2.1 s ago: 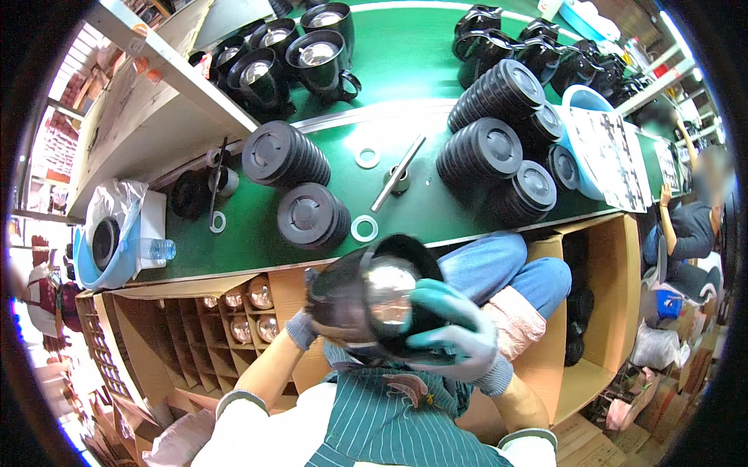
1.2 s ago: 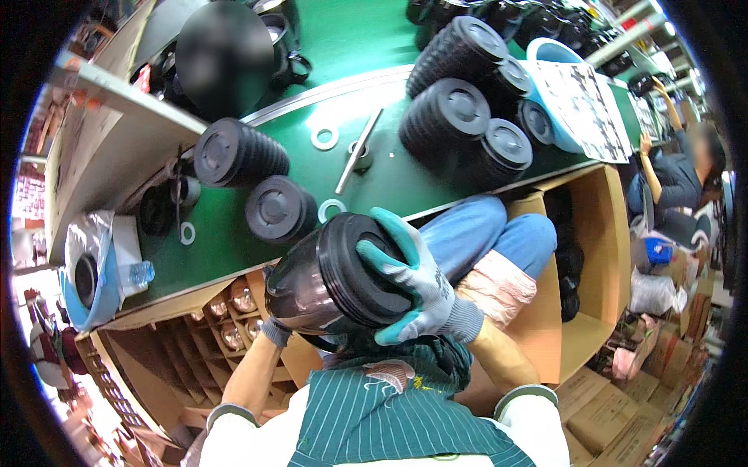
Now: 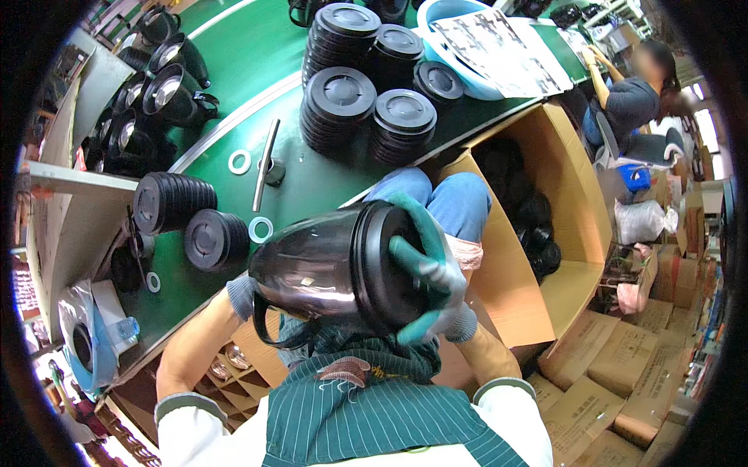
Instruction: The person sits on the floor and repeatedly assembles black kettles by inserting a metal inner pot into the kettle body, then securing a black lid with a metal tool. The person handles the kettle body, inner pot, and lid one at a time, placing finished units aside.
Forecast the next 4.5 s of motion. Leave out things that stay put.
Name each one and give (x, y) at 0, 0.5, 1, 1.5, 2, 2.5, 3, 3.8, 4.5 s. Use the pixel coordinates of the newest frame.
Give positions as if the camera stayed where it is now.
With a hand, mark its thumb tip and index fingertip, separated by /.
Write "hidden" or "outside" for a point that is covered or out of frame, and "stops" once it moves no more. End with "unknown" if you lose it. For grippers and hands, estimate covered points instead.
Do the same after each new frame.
black kettle body with shiny liner: (310, 269) (321, 290) (334, 258) (308, 296) (349, 246) (312, 275) (353, 249) (332, 253) (452, 285)
round black threaded lid: (392, 266) (383, 298) (405, 260) (364, 336) (440, 253) (373, 341) (449, 243) (422, 272) hidden
left hand: (321, 282)/(339, 253) (320, 288)/(343, 260) (322, 252)/(344, 231) (361, 306)/(391, 287) (308, 244)/(319, 224) (329, 246)/(338, 232) (322, 236)/(320, 204) (285, 238)/(299, 217) (407, 354)/(441, 235)
right hand: (395, 351)/(387, 248) (408, 360)/(379, 291) (384, 315)/(406, 220) (361, 387)/(331, 354) (417, 266)/(447, 187) (328, 392)/(320, 328) (473, 224)/(441, 179) (419, 314)/(439, 210) (460, 253)/(459, 223)

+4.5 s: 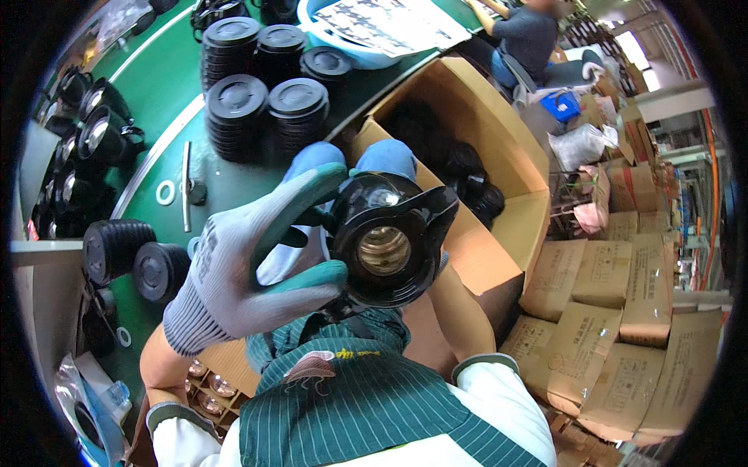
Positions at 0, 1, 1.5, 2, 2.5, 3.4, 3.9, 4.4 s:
black kettle body with shiny liner: (386, 239) (355, 247) (355, 247) (355, 247) (355, 247) (339, 195) (135, 64) (194, 37)
round black threaded lid: hidden (313, 249) (313, 249) (313, 249) (313, 249) (402, 146) (172, 32) hidden
metal T-handle socket wrench: (191, 188) (186, 207) (345, 222) (313, 241) (332, 233) (204, 182) stops
left hand: (326, 290)/(323, 168) (198, 227)/(181, 201) (333, 260)/(330, 207) (281, 206)/(289, 185) (385, 187)/(387, 185) (222, 234)/(183, 206) (143, 96)/(118, 87) (154, 50)/(138, 46)
right hand: (388, 210)/(379, 184) (398, 180)/(348, 155) (374, 165)/(338, 157) (386, 282)/(376, 283) (296, 326)/(293, 314) (419, 188)/(393, 165) (260, 144)/(228, 167) (271, 221)/(249, 230)

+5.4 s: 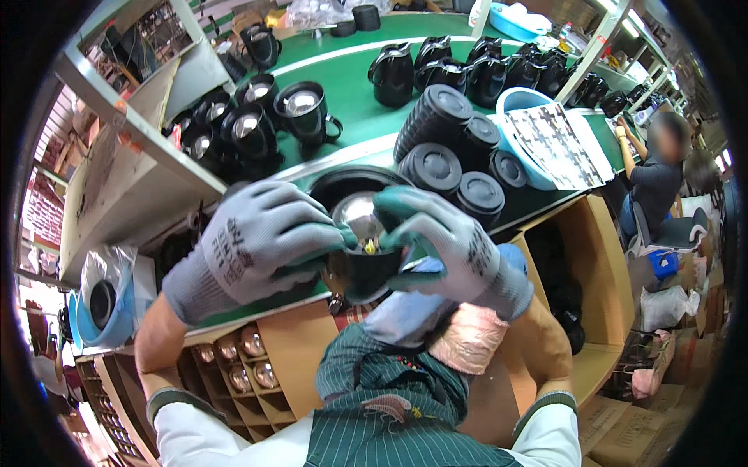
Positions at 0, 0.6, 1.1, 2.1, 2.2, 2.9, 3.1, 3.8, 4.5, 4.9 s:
black kettle body with shiny liner: (360, 231) (304, 336) (267, 344) (362, 310) (369, 304) (392, 298) (390, 299) (390, 300) (417, 296) (439, 313)
round black threaded lid: (284, 259) (284, 259) (280, 263) (466, 324) (479, 323) (505, 305) (491, 309) (498, 313) (511, 303) (494, 307)
left hand: (308, 259)/(326, 226) (276, 336)/(288, 321) (258, 356)/(270, 333) (384, 313)/(400, 288) (380, 294)/(399, 288) (385, 287)/(406, 293) (385, 289)/(406, 291) (396, 297)/(413, 287) (392, 276)/(397, 245) (403, 311)/(419, 298)
right hand: (398, 284)/(395, 229) (347, 377)/(336, 341) (284, 299)/(270, 247) (446, 389)/(466, 313) (454, 389)/(478, 312) (475, 371)/(504, 304) (474, 380)/(505, 312) (483, 383)/(520, 284) (524, 317)/(523, 262) (491, 282)/(479, 271)

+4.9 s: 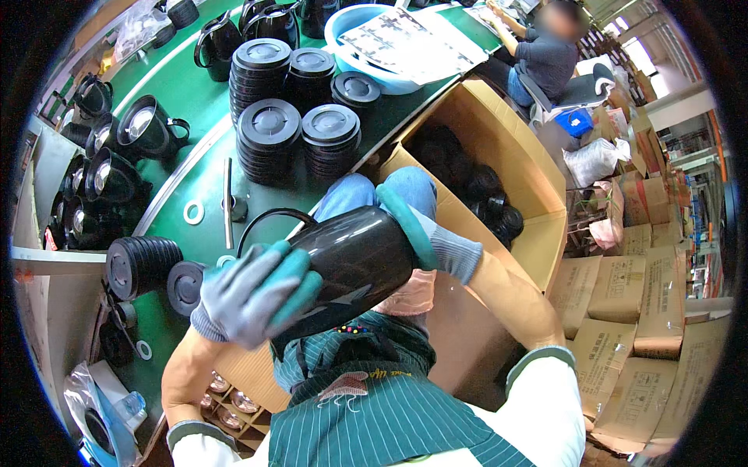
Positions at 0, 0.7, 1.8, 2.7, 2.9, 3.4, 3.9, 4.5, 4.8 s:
black kettle body with shiny liner: (339, 269) (312, 243) (296, 254) (422, 248) (376, 294) (339, 320) stops
round black threaded lid: (403, 233) (392, 215) (372, 228) (483, 212) (386, 277) (347, 279) stops
metal T-handle socket wrench: (230, 204) (230, 204) (230, 204) (230, 204) (230, 204) (251, 239) (346, 240) (350, 263) (347, 254)
left hand: (290, 289)/(293, 270) (265, 237)/(259, 213) (262, 255)/(258, 229) (282, 232)/(262, 201) (246, 232)/(206, 219) (257, 251)/(242, 220) (359, 288)/(328, 228) (317, 219)/(323, 212) (359, 215)/(360, 218)
right hand: (383, 211)/(367, 205) (397, 236)/(384, 189) (393, 257)/(367, 190) (448, 237)/(442, 212) (391, 303)/(381, 232) (429, 212)/(382, 199) (332, 188)/(301, 193) (423, 272)/(399, 283) (399, 359)/(402, 340)

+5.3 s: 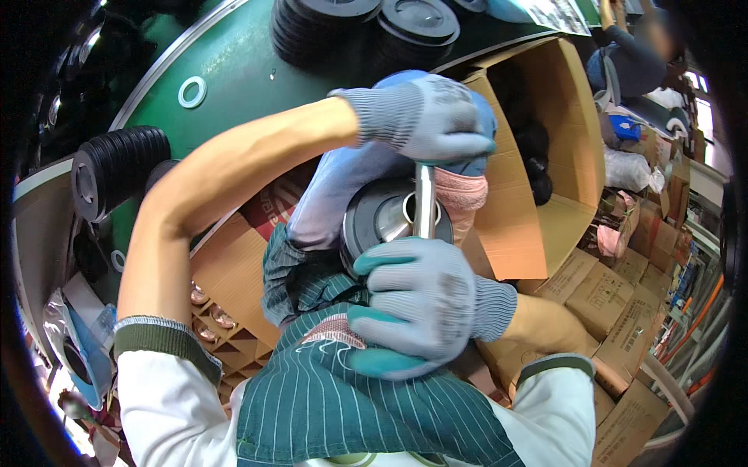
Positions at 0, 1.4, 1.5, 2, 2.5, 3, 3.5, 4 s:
black kettle body with shiny liner: (360, 257) hidden hidden outside stops
black kettle body with shiny liner: outside outside outside outside outside (214, 229) (213, 313) (223, 261)
round black threaded lid: (168, 195) (168, 195) (168, 195) (168, 195) (168, 195) (168, 195) (168, 195) (180, 236)
metal T-handle socket wrench: (424, 204) (234, 89) stops
right hand: (368, 359)/(369, 315) (415, 41)/(322, 29) (422, 81)/(342, 66) (413, 126)/(363, 119) (306, 139)/(291, 58) (307, 293)/(327, 256) (207, 279)/(181, 239) (221, 295)/(163, 196)

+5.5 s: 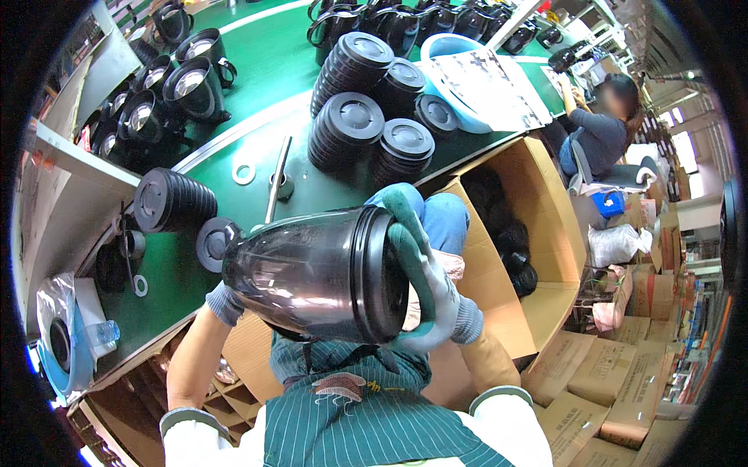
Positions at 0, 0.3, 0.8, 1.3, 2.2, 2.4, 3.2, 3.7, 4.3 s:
black kettle body with shiny liner: (298, 274) (317, 262) (297, 263) (318, 249) (352, 250) (344, 242) (329, 240) (314, 253) (329, 257)
round black threaded lid: (380, 274) (412, 251) (405, 271) (436, 247) (426, 236) (430, 232) (404, 242) (398, 248) (422, 265)
left hand: (265, 244)/(288, 242) (268, 249)/(281, 235) (282, 237)/(302, 236) (279, 235)/(298, 230) (300, 235)/(297, 201) (294, 232)/(296, 196) (287, 223)/(292, 199) (279, 240)/(283, 215) (285, 248)/(293, 226)
right hand: (382, 346)/(393, 221) (388, 281)/(408, 201) (387, 355)/(416, 240) (407, 290)/(433, 199) (432, 222)/(416, 189) (436, 244)/(425, 193) (428, 290)/(432, 221) (407, 282)/(414, 219) (429, 315)/(437, 214)

